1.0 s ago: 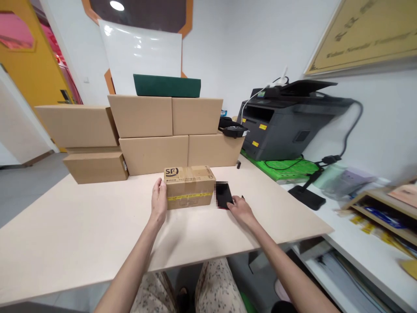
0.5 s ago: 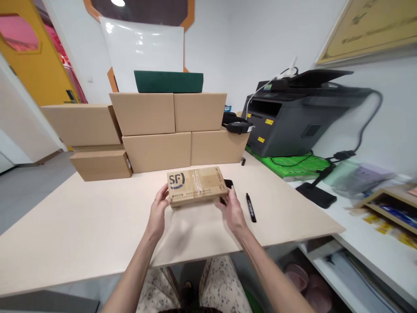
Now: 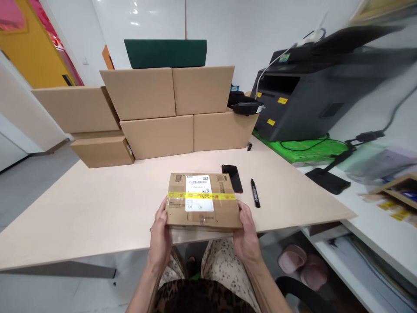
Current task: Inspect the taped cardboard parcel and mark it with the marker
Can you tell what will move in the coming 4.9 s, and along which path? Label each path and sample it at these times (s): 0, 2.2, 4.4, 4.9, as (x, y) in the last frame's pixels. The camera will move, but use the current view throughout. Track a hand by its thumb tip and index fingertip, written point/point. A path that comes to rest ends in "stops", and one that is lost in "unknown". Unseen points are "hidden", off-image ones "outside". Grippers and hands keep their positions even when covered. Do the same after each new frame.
SF cardboard parcel with yellow tape: (202, 201) hidden hidden (188, 242)
right hand: (241, 209)/(235, 201) outside/(278, 268) (278, 279)/(263, 265) unknown

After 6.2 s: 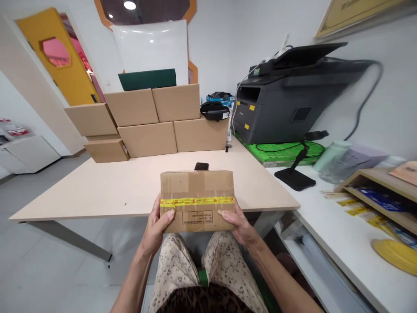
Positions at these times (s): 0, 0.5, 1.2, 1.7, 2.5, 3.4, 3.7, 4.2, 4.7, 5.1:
SF cardboard parcel with yellow tape: (197, 201) (187, 196) (165, 206) (175, 210) (164, 222) (145, 229) (155, 227) (165, 228) (173, 231) (178, 230)
left hand: (173, 209)/(168, 189) (159, 206)/(158, 188) (133, 218)/(141, 205) (123, 237)/(139, 210) (124, 243)/(129, 224) (101, 257)/(110, 239) (112, 275)/(113, 233) (115, 277)/(126, 230) (142, 236)/(140, 227) (130, 237)/(144, 229)
right hand: (221, 210)/(221, 188) (208, 204)/(209, 182) (211, 193)/(202, 184) (197, 203)/(210, 181) (184, 220)/(188, 196) (182, 259)/(182, 215) (191, 215)/(189, 200) (195, 218)/(188, 217) (190, 231)/(202, 200) (195, 228)/(205, 200)

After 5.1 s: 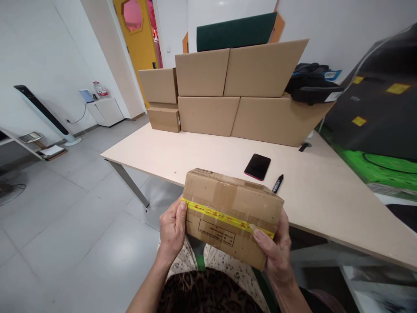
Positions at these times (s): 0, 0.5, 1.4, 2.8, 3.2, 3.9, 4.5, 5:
left hand: (183, 203)/(192, 200) (189, 207)/(190, 203) (175, 203)/(188, 210) (190, 213)/(194, 213) (191, 197)/(188, 190) (200, 198)/(200, 190) (206, 206)/(195, 189) (204, 211)/(194, 186)
right hand: (255, 225)/(269, 198) (254, 227)/(268, 201) (255, 224)/(265, 202) (250, 227)/(266, 205) (248, 229)/(265, 205) (261, 231)/(274, 207) (264, 235)/(274, 208) (256, 227)/(267, 204)

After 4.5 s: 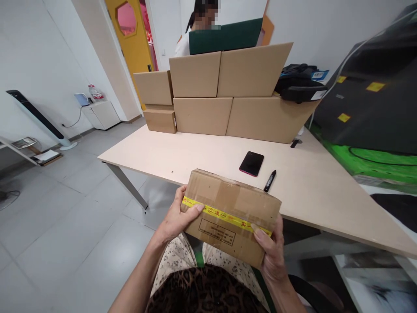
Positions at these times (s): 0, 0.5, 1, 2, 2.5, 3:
SF cardboard parcel with yellow tape: (231, 217) (224, 216) (215, 213) (215, 241) (202, 222) (201, 220)
left hand: (202, 201)/(192, 186) (200, 206)/(190, 184) (191, 203)/(192, 194) (143, 209)/(177, 192) (178, 249)/(159, 193) (188, 243)/(165, 194)
right hand: (257, 226)/(266, 201) (249, 219)/(260, 197) (259, 209)/(250, 190) (239, 261)/(248, 206) (230, 243)/(244, 195) (222, 235)/(216, 214)

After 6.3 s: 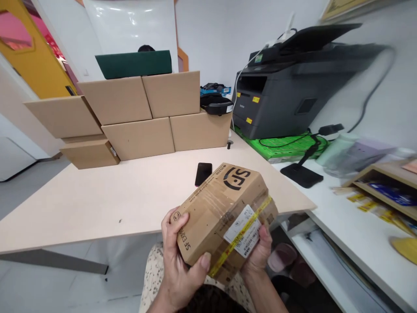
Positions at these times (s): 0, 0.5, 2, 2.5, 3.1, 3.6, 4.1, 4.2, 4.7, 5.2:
SF cardboard parcel with yellow tape: (226, 223) (221, 254) (177, 291) (174, 292) (173, 269) (166, 257) (168, 224) (167, 224) (166, 221) (161, 213)
left hand: (205, 251)/(188, 216) outside/(181, 260) (135, 311)/(135, 255) (132, 295)/(133, 256) outside/(129, 268) (109, 270)/(102, 247) (130, 241)/(112, 219) (133, 241)/(113, 219) (136, 236)/(122, 216) (138, 219)/(118, 198)
right hand: (260, 223)/(249, 220) (261, 270)/(246, 256) (202, 269)/(201, 238) (198, 255)/(198, 228) (205, 229)/(184, 234) (206, 237)/(197, 217) (204, 218)/(198, 199) (207, 215)/(199, 198) (187, 218)/(195, 189) (182, 198)/(184, 178)

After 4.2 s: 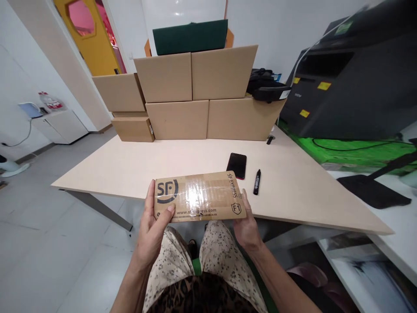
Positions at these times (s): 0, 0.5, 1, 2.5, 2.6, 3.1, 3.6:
SF cardboard parcel with yellow tape: (199, 197) (200, 194) (195, 186) (203, 181) (203, 181) (200, 177) (200, 176)
black marker pen: (257, 182) (257, 182) (257, 182) (249, 149) (254, 149) (269, 180) (263, 173)
left hand: (170, 203)/(152, 181) (174, 198)/(159, 181) (177, 185)/(156, 166) (189, 178)/(170, 160) (188, 178)/(170, 159) (186, 171)/(169, 155) (186, 170)/(169, 154)
right hand: (242, 199)/(232, 183) (223, 195)/(230, 172) (221, 175)/(220, 159) (231, 150)/(237, 165) (240, 148)/(245, 164) (276, 182)/(265, 181) (232, 164)/(239, 158)

